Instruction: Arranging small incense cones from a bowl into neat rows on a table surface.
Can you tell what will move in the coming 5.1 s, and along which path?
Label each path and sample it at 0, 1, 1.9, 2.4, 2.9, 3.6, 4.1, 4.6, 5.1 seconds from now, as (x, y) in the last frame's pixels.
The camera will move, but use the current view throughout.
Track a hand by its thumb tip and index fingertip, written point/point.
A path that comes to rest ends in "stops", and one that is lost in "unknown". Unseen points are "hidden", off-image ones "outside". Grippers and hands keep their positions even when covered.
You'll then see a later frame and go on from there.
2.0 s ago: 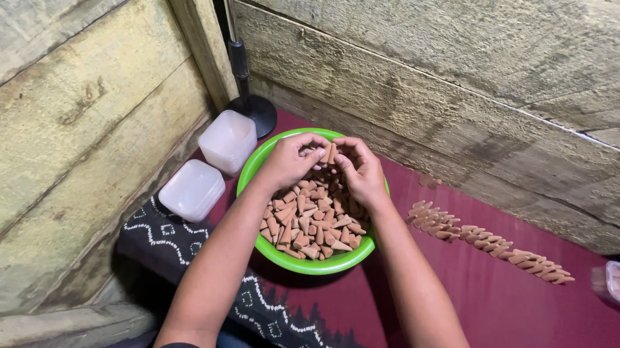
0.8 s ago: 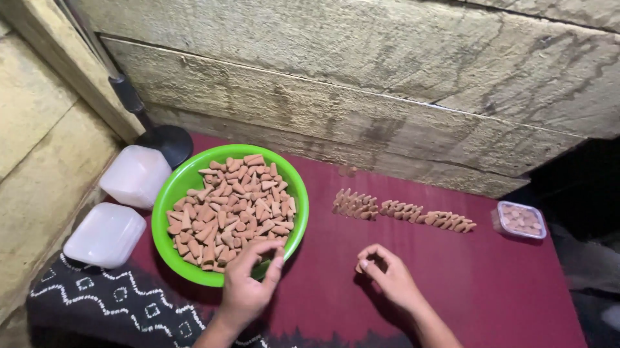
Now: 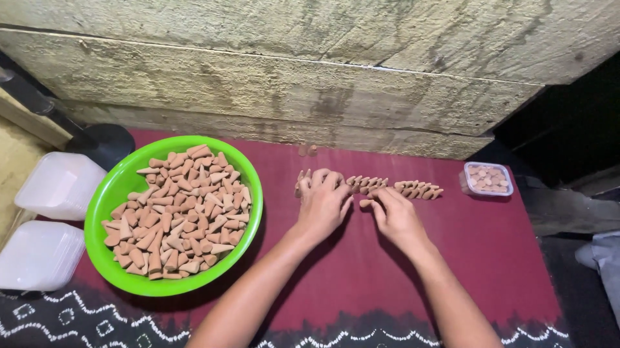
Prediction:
left hand: (350, 200)/(347, 196) (353, 193)/(352, 187) (351, 189)/(351, 185) (321, 219)/(317, 222) (180, 270)/(195, 251) (124, 248)/(132, 216) (133, 237)/(119, 208) (147, 229)/(145, 215) (149, 213)/(145, 196)
right hand: (372, 202)/(367, 198) (366, 192)/(362, 191) (370, 196)/(369, 191) (374, 205)/(383, 224) (273, 243)/(266, 232) (168, 222)/(166, 212) (190, 173)/(190, 166) (215, 196)/(206, 181) (210, 195)/(205, 185)

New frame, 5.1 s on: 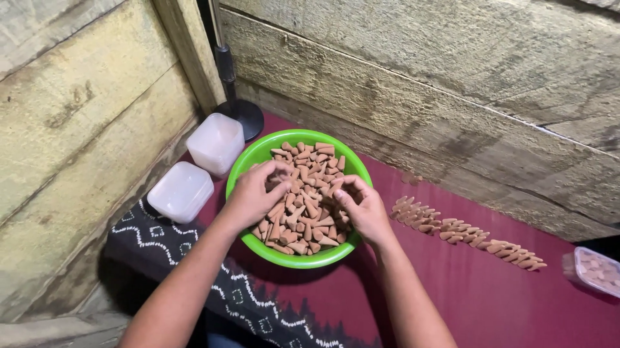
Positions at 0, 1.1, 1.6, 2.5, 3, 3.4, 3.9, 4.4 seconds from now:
small brown incense cone: (335, 189) (339, 182) (347, 182) (345, 183) stops
left hand: (289, 187)/(290, 173) (330, 178)/(337, 166) (304, 231)/(320, 207) (307, 190)/(309, 181) (297, 227)/(303, 228) (270, 172)/(278, 169) (295, 181)/(279, 170) (306, 178)/(309, 168)
right hand: (338, 190)/(335, 179) (345, 182)/(343, 174) (357, 182)/(355, 172) (353, 183)/(352, 172) stops

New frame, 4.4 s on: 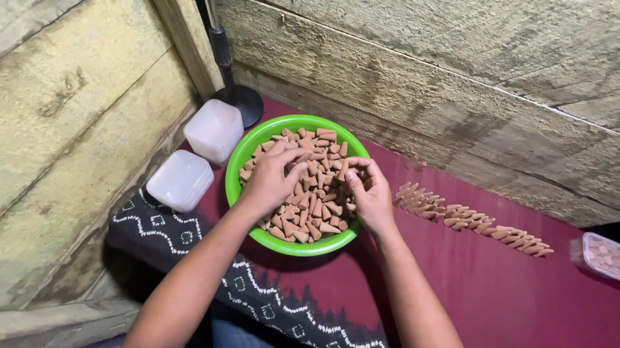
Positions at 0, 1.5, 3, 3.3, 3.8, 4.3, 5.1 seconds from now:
small brown incense cone: (343, 171) (355, 171) (490, 236) (483, 232) (484, 230) (484, 230) hidden
left hand: (306, 165)/(310, 154) (296, 155)/(296, 139) (478, 230)/(476, 226) (473, 230)/(472, 225) (473, 229)/(472, 224) (476, 228)/(474, 221) (380, 256)/(357, 261)
right hand: (353, 172)/(352, 159) (359, 171)/(357, 160) (492, 237)/(490, 231) (484, 233)/(481, 228) (482, 231)/(481, 224) (495, 234)/(494, 229) (439, 231)/(434, 222)

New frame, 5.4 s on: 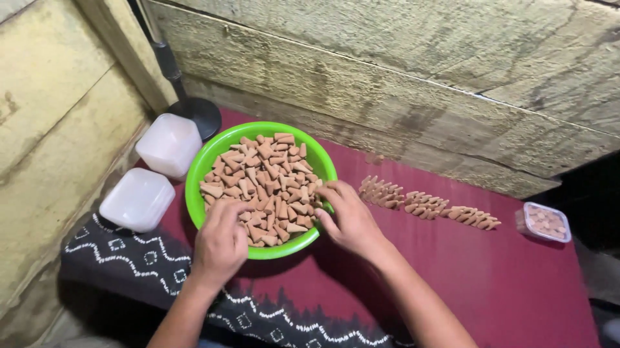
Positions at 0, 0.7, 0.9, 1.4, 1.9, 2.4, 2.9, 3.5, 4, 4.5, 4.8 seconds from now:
left hand: (237, 223)/(254, 208) (212, 230)/(225, 203) (220, 233)/(235, 212) (226, 234)/(246, 222) (222, 233)/(243, 222) (224, 233)/(245, 229) (252, 174)/(254, 168) (250, 170)/(252, 161) (240, 165)/(242, 143) (231, 156)/(239, 151) (230, 154)/(238, 151)
right hand: (317, 211)/(315, 191) (236, 241)/(226, 200) (223, 218)/(214, 192) (285, 162)/(279, 150) (231, 193)/(232, 174) (277, 192)/(267, 168) (298, 168)/(290, 165) (307, 162)/(299, 159) (287, 170)/(283, 159) (270, 194)/(264, 179) (259, 188)/(269, 188)

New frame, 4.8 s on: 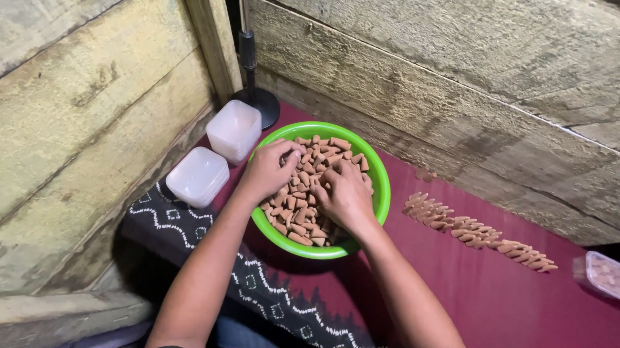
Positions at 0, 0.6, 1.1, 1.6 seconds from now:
left hand: (297, 151)/(304, 150) (304, 216)/(303, 212) (299, 228)/(300, 217) (306, 221)/(305, 215)
right hand: (314, 188)/(323, 190) (355, 180)/(348, 169) (359, 178)/(355, 164) (356, 180)/(354, 168)

